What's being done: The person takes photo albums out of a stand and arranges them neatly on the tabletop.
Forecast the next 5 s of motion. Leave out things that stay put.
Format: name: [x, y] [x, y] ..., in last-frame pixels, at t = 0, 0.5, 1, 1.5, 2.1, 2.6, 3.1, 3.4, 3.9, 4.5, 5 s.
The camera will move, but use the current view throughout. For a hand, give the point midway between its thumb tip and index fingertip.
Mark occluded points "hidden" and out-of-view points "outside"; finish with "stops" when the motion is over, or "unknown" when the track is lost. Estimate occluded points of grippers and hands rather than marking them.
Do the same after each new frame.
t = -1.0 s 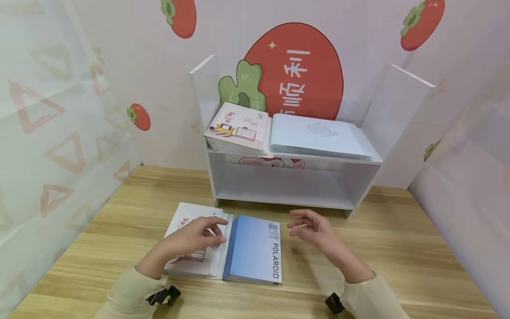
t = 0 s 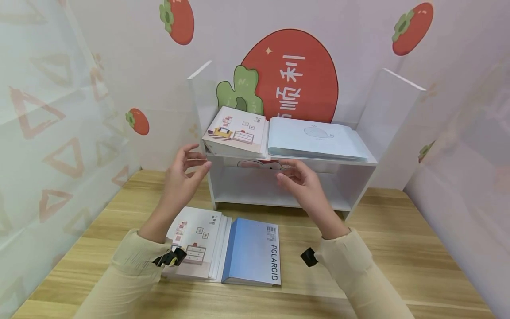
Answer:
stack of pink room-illustration albums: [236, 130] [236, 130] [237, 130] [236, 135] [234, 136] [235, 138] [234, 142] [233, 144] [236, 153] [238, 158] [239, 165]
left hand: [204, 154] [207, 144] [211, 144] [210, 147] [213, 147] [214, 151] [212, 160] [211, 164] [213, 170] [214, 181] [213, 183]
right hand: [278, 169] [266, 155] [261, 154] [259, 160] [255, 150] [256, 152] [257, 159] [258, 164] [261, 175] [268, 177] [268, 184]

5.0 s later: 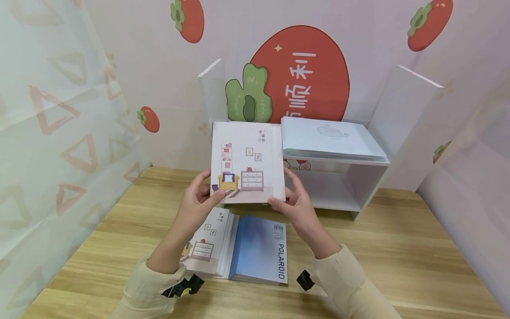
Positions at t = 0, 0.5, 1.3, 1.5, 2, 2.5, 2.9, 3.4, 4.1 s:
stack of pink room-illustration albums: [247, 163] [248, 168] [259, 176] [263, 178] [274, 183] [287, 189] [297, 198] [308, 207] [319, 221]
left hand: [221, 181] [222, 188] [233, 199] [236, 201] [247, 204] [260, 210] [268, 217] [280, 225] [291, 239]
right hand: [276, 183] [278, 188] [290, 197] [293, 199] [304, 202] [314, 206] [325, 215] [336, 226] [347, 237]

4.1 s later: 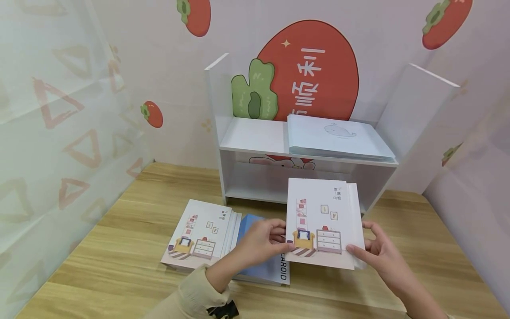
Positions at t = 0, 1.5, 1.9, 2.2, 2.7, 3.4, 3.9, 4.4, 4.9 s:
stack of pink room-illustration albums: [324, 222] [325, 249] [324, 250] [323, 251] [323, 253] stops
left hand: [294, 241] [296, 273] [295, 271] [295, 272] [292, 271] [294, 272] [297, 266] [281, 249] [265, 211]
right hand: [352, 240] [351, 263] [349, 265] [349, 265] [348, 266] [353, 266] [355, 264] [364, 242] [383, 210]

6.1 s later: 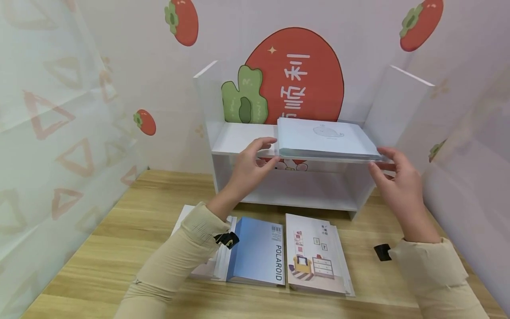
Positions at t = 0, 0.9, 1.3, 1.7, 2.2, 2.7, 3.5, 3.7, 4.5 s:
stack of light blue whale albums: [327, 139] [325, 139] [326, 144] [327, 144] [326, 145] [327, 146] [327, 145] [328, 147] [332, 161]
left hand: [279, 150] [284, 152] [280, 152] [283, 149] [284, 152] [283, 154] [282, 160] [281, 161] [282, 174]
right hand: [376, 156] [371, 161] [375, 163] [376, 160] [372, 163] [376, 165] [376, 165] [375, 168] [375, 183]

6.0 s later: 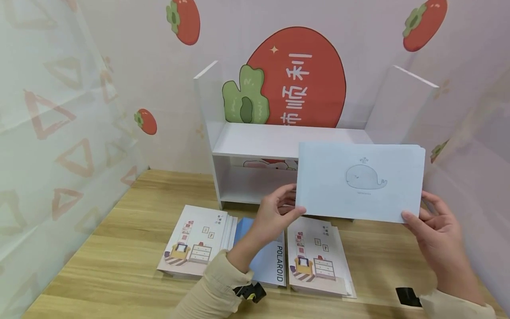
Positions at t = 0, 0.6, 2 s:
stack of light blue whale albums: [359, 182] [383, 189] [413, 224]
left hand: [303, 198] [322, 207] [356, 244]
right hand: [413, 205] [441, 216] [477, 244]

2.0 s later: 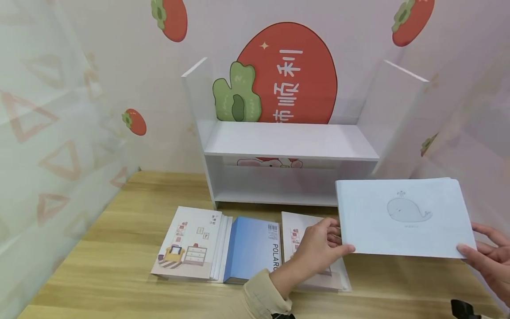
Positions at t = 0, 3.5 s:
stack of light blue whale albums: [405, 217] [388, 249]
left hand: [351, 239] [351, 270]
right hand: [466, 235] [442, 266]

